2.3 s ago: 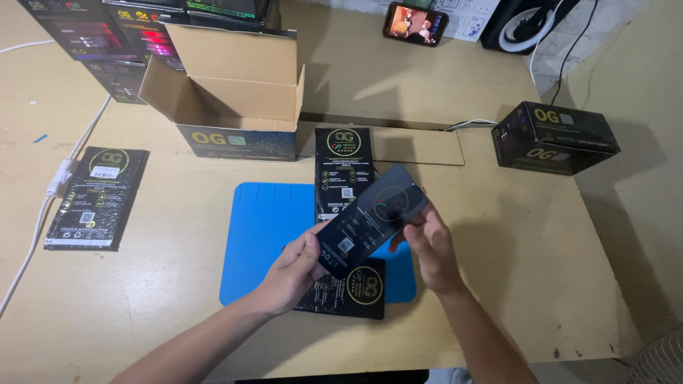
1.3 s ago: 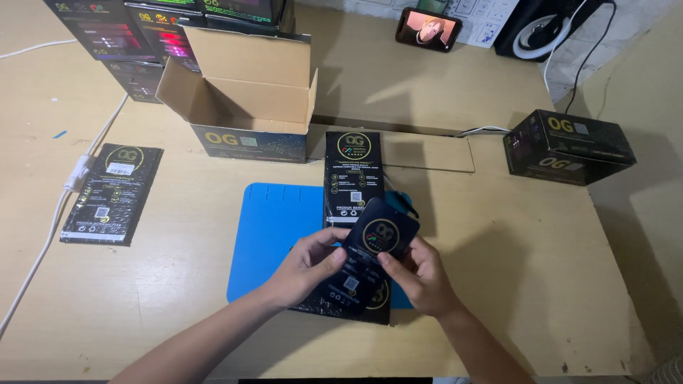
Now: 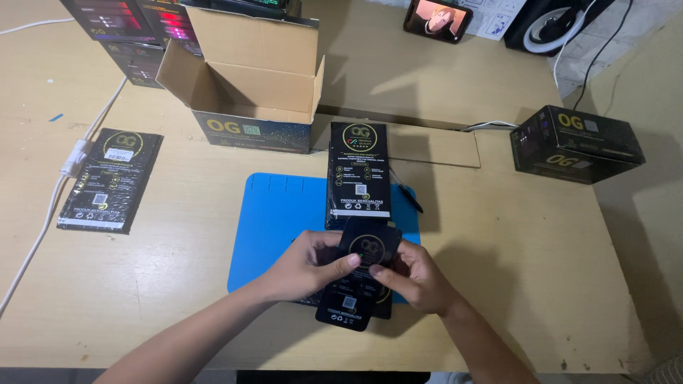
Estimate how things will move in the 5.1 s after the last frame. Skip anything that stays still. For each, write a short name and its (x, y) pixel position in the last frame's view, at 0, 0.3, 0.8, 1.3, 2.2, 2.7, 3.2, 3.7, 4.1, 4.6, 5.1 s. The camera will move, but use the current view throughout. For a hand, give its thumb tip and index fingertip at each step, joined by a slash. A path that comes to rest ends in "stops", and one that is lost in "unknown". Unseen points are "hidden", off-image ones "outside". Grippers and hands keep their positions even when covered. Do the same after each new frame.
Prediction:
phone display panel with flex cable: (360, 273) (362, 266) (353, 307) (357, 303) (356, 279) (354, 281) (350, 284) (363, 266) (357, 285) (359, 289) (364, 233)
left hand: (369, 253)/(369, 270) (373, 265)/(376, 266) (364, 298)/(362, 293) (371, 292)/(364, 281) (348, 270)/(354, 267) (350, 270)/(356, 268) (351, 271)/(358, 273) (347, 262)/(353, 256) (357, 277)/(363, 274) (355, 279)/(362, 276) (357, 253)/(336, 248)
right hand: (371, 270)/(361, 252) (374, 264)/(364, 248) (370, 291)/(370, 280) (373, 248)/(385, 282) (375, 265)/(375, 269) (368, 287)/(368, 272) (367, 271)/(369, 284) (434, 224)/(392, 222) (368, 287)/(368, 283) (375, 255)/(380, 285) (389, 245)/(383, 239)

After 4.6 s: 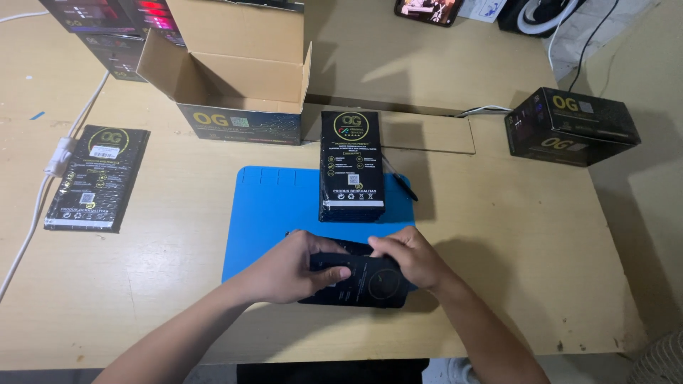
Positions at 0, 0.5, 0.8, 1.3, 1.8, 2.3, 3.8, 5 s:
phone display panel with flex cable: (352, 281) (355, 224) (368, 240) (366, 233) (387, 285) (385, 234) (370, 195) (440, 157)
left hand: (347, 271)/(355, 268) (348, 244)/(327, 241) (361, 257)/(337, 257) (353, 248)/(333, 246) (367, 293)/(373, 281) (357, 257)/(379, 244) (364, 265)/(377, 267) (381, 294)/(383, 276)
right hand: (367, 246)/(373, 275) (380, 235)/(374, 229) (390, 227)/(384, 230) (419, 212)/(379, 203) (423, 265)/(412, 239) (418, 217)/(416, 212) (378, 241)/(374, 219) (447, 202)/(445, 179)

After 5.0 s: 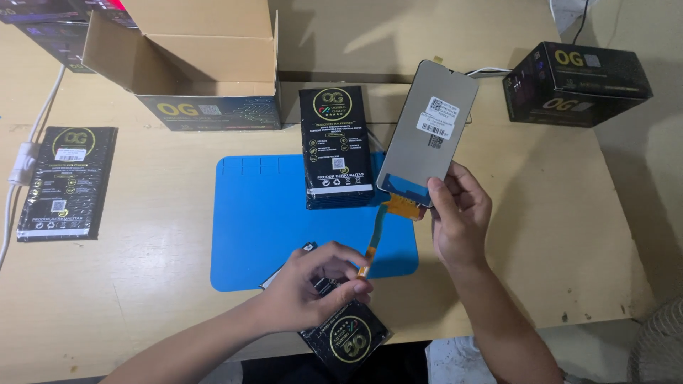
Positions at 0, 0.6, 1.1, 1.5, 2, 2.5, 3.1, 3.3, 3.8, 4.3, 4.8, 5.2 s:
phone display panel with flex cable: (427, 133) (384, 152) (368, 160) (367, 160) (356, 174) (306, 246) (315, 276) (304, 281) (296, 291) stops
black and clear pen: (385, 165) (385, 165) (385, 165) (385, 165) (385, 165) (385, 165) (393, 160) (413, 121) (333, 267) (319, 259) stops
left hand: (368, 289)/(370, 270) (350, 319)/(354, 300) (343, 319)/(344, 294) (343, 321)/(343, 296) (289, 261)/(296, 236) (279, 212)/(304, 220) (309, 251)/(325, 235) (294, 260)/(302, 244) (280, 281)/(275, 249) stops
right hand: (437, 182)/(436, 156) (392, 199)/(391, 184) (379, 208)/(379, 189) (379, 209)/(377, 191) (373, 226)/(369, 207) (361, 249)/(353, 242) (409, 176)/(408, 167) (427, 168)/(423, 160) (317, 288)/(328, 281) (304, 270)/(322, 282) (301, 267)/(317, 280) (299, 266)/(317, 278)

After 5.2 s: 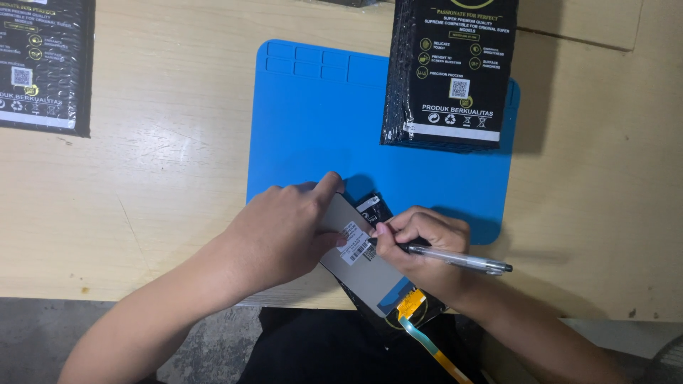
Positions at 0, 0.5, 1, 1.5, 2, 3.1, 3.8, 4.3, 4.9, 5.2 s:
phone display panel with flex cable: (363, 254) (362, 254) (361, 253) (366, 252) (385, 264) (542, 159) (531, 121) (523, 128) (549, 134) (534, 138)
black OG bubble pouch: (384, 267) (384, 267) (384, 267) (384, 267) (384, 267) (384, 258) (359, 187) (351, 183) (350, 196) (355, 198)
black and clear pen: (442, 255) (444, 256) (446, 257) (503, 251) (487, 213) outside stops
left hand: (337, 236)/(338, 189) (336, 237)/(338, 190) (334, 236)/(337, 189) (332, 237)/(339, 188) (355, 224)/(377, 199) (420, 329)/(463, 299) (460, 259)/(431, 100) (444, 223)/(428, 100) (448, 226)/(436, 109) (449, 228)/(431, 108)
right hand: (373, 226)/(394, 245) (376, 225)/(394, 247) (378, 224)/(396, 245) (405, 210)/(426, 242) (456, 209)/(474, 203) (606, 119)/(598, 78) (599, 133)/(626, 88) (595, 143)/(629, 100) (618, 158)/(676, 121) (606, 161)/(655, 126)

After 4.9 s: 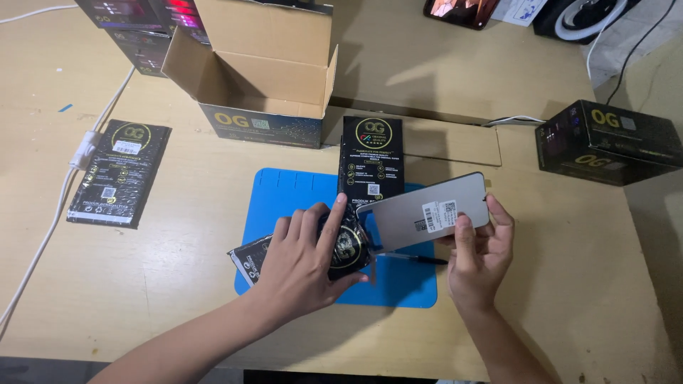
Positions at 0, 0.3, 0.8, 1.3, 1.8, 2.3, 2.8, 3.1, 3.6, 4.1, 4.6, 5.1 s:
phone display panel with flex cable: (425, 213) (418, 217) (371, 235) hidden hidden hidden hidden hidden hidden hidden hidden hidden
black OG bubble pouch: (301, 255) (303, 255) (302, 259) (323, 255) (307, 212) (428, 210) (488, 184) stops
black and clear pen: (412, 258) (412, 258) (412, 258) (412, 258) (412, 258) (412, 258) (412, 258) (412, 258) (416, 267) (470, 255) (469, 256) (456, 223)
left hand: (371, 277)/(342, 198) (371, 277)/(339, 197) (371, 276)/(340, 200) (321, 248)/(339, 220) (284, 207)/(291, 195) (354, 255)/(354, 219) (353, 250)/(351, 231) (351, 246)/(349, 228) (344, 242)/(326, 184) (343, 233)/(328, 181) (340, 236)/(332, 180) (341, 228)/(337, 181)
right hand: (463, 224)/(487, 201) (458, 226)/(481, 205) (380, 269)/(384, 233) (382, 275)/(378, 264) (402, 267)/(395, 250) (445, 234)/(440, 202) (509, 194)/(514, 185) (503, 195)/(520, 186) (407, 268)/(404, 247) (458, 257)/(454, 220) (457, 253)/(456, 215) (416, 198)/(414, 184)

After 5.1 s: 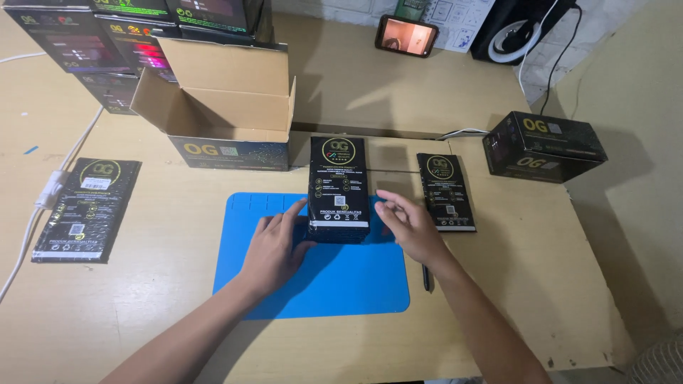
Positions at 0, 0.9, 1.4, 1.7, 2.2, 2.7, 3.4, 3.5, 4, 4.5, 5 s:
black OG bubble pouch: (339, 182) (299, 266) (313, 277) (321, 283) (320, 297) (313, 298) stops
phone display panel with flex cable: hidden hidden hidden hidden (428, 217) (352, 236) (325, 230) (327, 232) (329, 235) (321, 228) (319, 233)
clear printed protective film: hidden hidden hidden hidden (428, 217) (352, 236) (325, 230) (327, 232) (324, 237) (316, 274) (322, 271)
left hand: (313, 243)/(305, 199) (332, 312)/(275, 214) (347, 296)/(334, 234) (350, 306)/(345, 245) (347, 338)/(349, 278) (320, 255)/(331, 240) (297, 241)/(306, 233) (299, 252)/(305, 242) (300, 251)/(264, 255) (291, 248)/(291, 247) (283, 261)/(280, 256)
right hand: (377, 207)/(376, 196) (322, 322)/(326, 298) (374, 267)/(374, 268) (367, 274)/(360, 272) (473, 197)/(460, 187) (399, 234)/(392, 223) (378, 243)/(383, 236) (381, 240)/(386, 234) (367, 264)/(371, 266) (371, 290)/(375, 290) (386, 269)/(389, 267)

